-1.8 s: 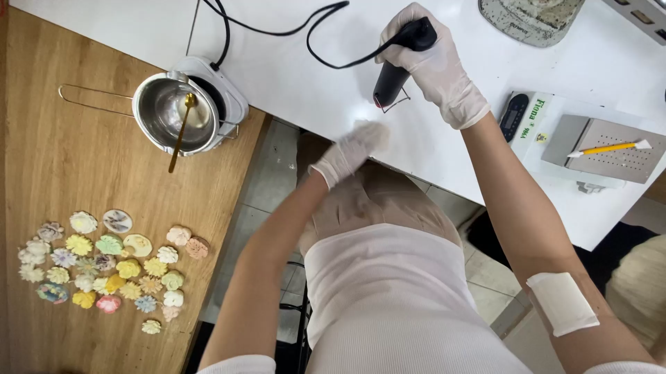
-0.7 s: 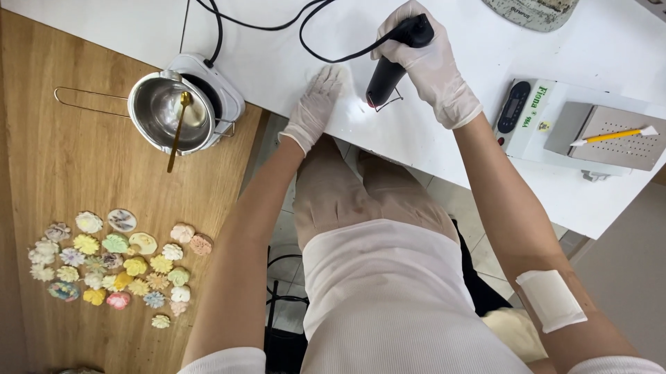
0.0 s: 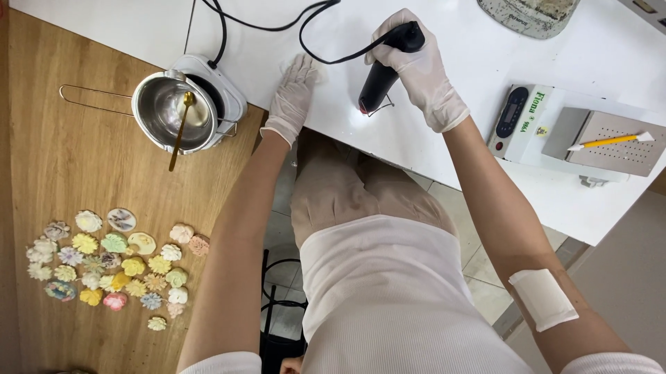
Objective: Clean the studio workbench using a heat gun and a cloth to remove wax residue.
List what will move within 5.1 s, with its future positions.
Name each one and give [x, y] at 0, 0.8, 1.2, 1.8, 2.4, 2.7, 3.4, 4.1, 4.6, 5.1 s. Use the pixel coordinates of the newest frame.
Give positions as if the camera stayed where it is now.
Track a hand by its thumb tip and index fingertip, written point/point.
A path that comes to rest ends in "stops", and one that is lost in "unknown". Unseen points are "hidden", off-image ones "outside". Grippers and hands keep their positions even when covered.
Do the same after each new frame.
black heat gun with red tip: [386, 71] [372, 67] [372, 66] [404, 44] [407, 53] [413, 51] [416, 46] [432, 90] [382, 134] [388, 127]
small white cloth: [308, 71] [308, 67] [306, 67] [361, 132] [349, 88] [352, 107] [344, 122] [341, 91] [361, 76] [404, 83]
left hand: [303, 85]/[310, 63] [304, 82]/[310, 59] [305, 83]/[309, 60] [348, 142]/[366, 124] [345, 107]/[354, 83] [338, 122]/[353, 103] [328, 133]/[353, 115] [335, 104]/[350, 81] [352, 89]/[370, 67] [385, 94]/[411, 76]
right hand: [379, 54]/[383, 40] [363, 49]/[365, 36] [363, 49]/[365, 36] [402, 21]/[406, 8] [404, 32]/[408, 18] [410, 28]/[417, 16] [412, 27]/[411, 26] [409, 95]/[416, 79] [353, 161]/[347, 147] [352, 159]/[351, 140]

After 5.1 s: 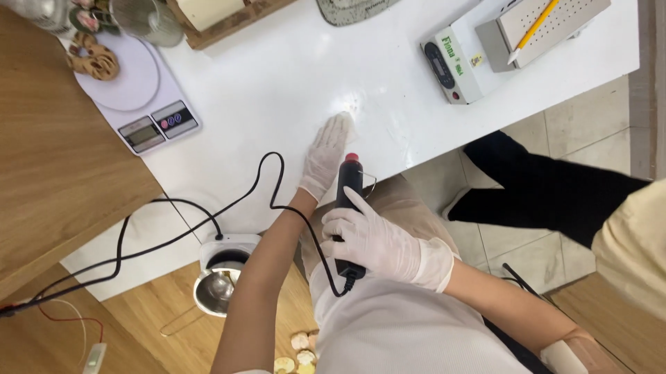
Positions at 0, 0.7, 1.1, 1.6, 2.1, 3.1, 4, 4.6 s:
black heat gun with red tip: [350, 211] [366, 214] [365, 206] [383, 202] [388, 194] [384, 200] [416, 221] [385, 209]
small white cloth: [343, 127] [325, 81] [326, 76] [325, 73] [323, 76] [329, 79] [379, 178] [357, 165]
left hand: [338, 146]/[344, 118] [311, 98]/[322, 68] [315, 93]/[326, 65] [315, 91]/[328, 63] [317, 89]/[327, 66] [316, 92]/[334, 66] [375, 183]/[396, 185] [339, 163]/[366, 158]
right hand: [345, 259]/[331, 253] [355, 248]/[346, 244] [351, 245]/[343, 241] [352, 236]/[355, 223] [360, 221]/[358, 209] [358, 227]/[354, 218] [388, 253]/[384, 241] [358, 244]/[352, 234]

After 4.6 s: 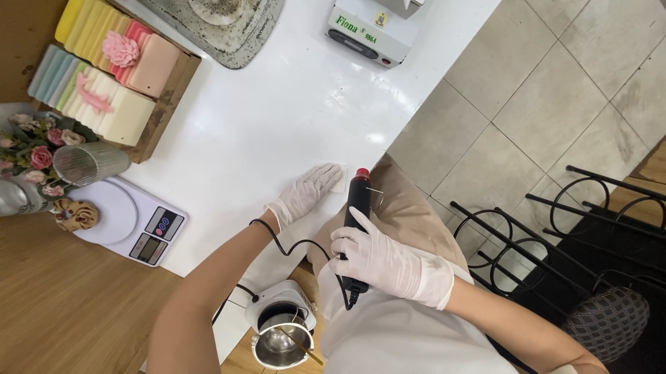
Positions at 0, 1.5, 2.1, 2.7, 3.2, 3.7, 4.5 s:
black heat gun with red tip: [357, 225] [365, 217] [355, 202] [354, 190] [355, 193] [365, 205] [375, 207]
small white cloth: [336, 179] [354, 110] [344, 158] [341, 161] [342, 160] [352, 138] [356, 133]
left hand: [321, 187]/[340, 169] [342, 126]/[365, 103] [344, 172]/[353, 150] [340, 180]/[352, 163] [347, 177]/[359, 157] [345, 155]/[363, 138] [347, 150]/[364, 129]
right hand: [351, 269]/[338, 266] [361, 254]/[347, 249] [352, 238]/[339, 237] [348, 227]/[336, 227] [350, 230]/[340, 228] [360, 246]/[348, 245] [368, 247]/[354, 243]

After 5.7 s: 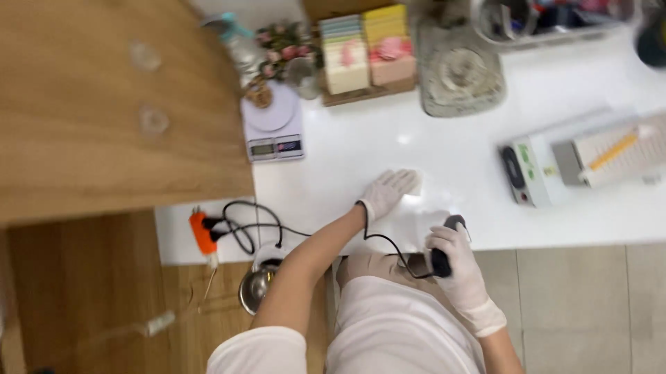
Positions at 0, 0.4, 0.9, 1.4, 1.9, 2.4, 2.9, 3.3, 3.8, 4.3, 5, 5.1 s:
black heat gun with red tip: [445, 247] [472, 218] [417, 193] [430, 194] [417, 199] [422, 200] [390, 197] [398, 194] [398, 194] [366, 185] [378, 216] [387, 220]
small white cloth: [410, 184] [400, 193] [368, 184] stops
orange power strip: [202, 233] [202, 233] [202, 233] [182, 217] [194, 189] [138, 226] [65, 237] [74, 233] [72, 231] [79, 216] [83, 227] [98, 231]
left hand: [393, 192]/[416, 176] [407, 185]/[404, 178] [330, 219]/[347, 216] [199, 196]/[201, 196] [212, 190]/[185, 196] [169, 218]/[137, 225] [93, 228]/[61, 222] [102, 234]/[82, 223] [98, 242]/[103, 243] [106, 215]/[78, 206] [111, 238]/[77, 229] [102, 246]/[101, 238]
right hand: [424, 262]/[424, 246] [462, 217]/[468, 209] [406, 176]/[405, 166] [408, 191]/[407, 183] [400, 188]/[401, 178] [405, 189]/[411, 182] [374, 191]/[375, 183] [381, 185]/[384, 178] [382, 186]/[386, 179] [350, 182]/[351, 176] [366, 248]/[358, 234] [373, 255]/[366, 239]

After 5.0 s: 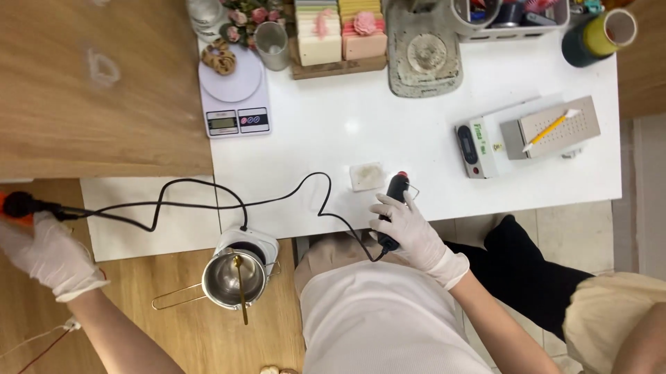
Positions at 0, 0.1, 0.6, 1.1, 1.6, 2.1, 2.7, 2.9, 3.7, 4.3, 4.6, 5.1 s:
black heat gun with red tip: [393, 208] [401, 213] [428, 212] [437, 212] [433, 215] [434, 212] [406, 202] [401, 199] [393, 205] [413, 209] [414, 218] [419, 214]
small white cloth: [366, 177] [366, 177] [366, 177] [382, 177] [376, 149] [409, 192] [390, 133] [384, 133] [382, 136] [384, 188] [411, 172] [405, 156]
orange power strip: [12, 208] [35, 215] hidden hidden hidden hidden hidden hidden hidden hidden hidden hidden
left hand: [52, 225]/[1, 210] [39, 234]/[37, 224] [372, 244]/[369, 237] [365, 195]/[377, 173] [356, 164]/[368, 144] [390, 209]/[409, 198] [367, 151]/[384, 132] [362, 151]/[378, 131] [360, 153]/[377, 133] [374, 205]/[386, 197] [387, 187]/[409, 176] [380, 172]/[400, 160]
right hand: [378, 241]/[373, 226] [385, 248]/[380, 231] [408, 238]/[412, 223] [418, 240]/[427, 223] [411, 239]/[420, 224] [411, 236]/[420, 221] [392, 236]/[394, 219] [389, 234]/[387, 213] [384, 242]/[380, 221] [400, 245]/[399, 229] [403, 254]/[398, 238] [405, 245]/[400, 231]

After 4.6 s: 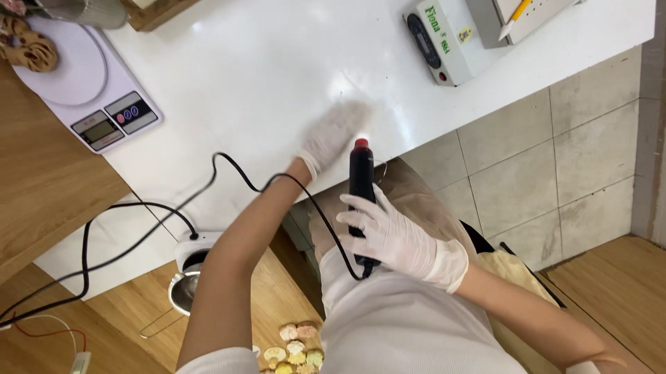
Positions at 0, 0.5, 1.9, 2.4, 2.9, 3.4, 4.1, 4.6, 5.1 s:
black heat gun with red tip: [362, 199] [369, 188] [391, 201] [381, 179] [380, 177] [386, 175] [389, 194] [384, 196] [393, 202]
small white cloth: [356, 114] [342, 99] [384, 87] [380, 87] [376, 90] [379, 93] [382, 139] [399, 114] [401, 101]
left hand: [342, 130]/[364, 107] [325, 119]/[344, 94] [365, 101]/[380, 78] [361, 102]/[377, 78] [358, 104]/[375, 79] [360, 105]/[377, 80] [367, 142]/[390, 128] [377, 137]/[398, 113] [373, 117]/[398, 98]
right hand: [361, 247]/[345, 238] [362, 232]/[348, 224] [373, 237]/[367, 227] [366, 220]/[356, 210] [369, 228]/[354, 208] [375, 225]/[359, 201] [369, 234]/[361, 221] [369, 233]/[360, 223] [373, 240]/[366, 228]

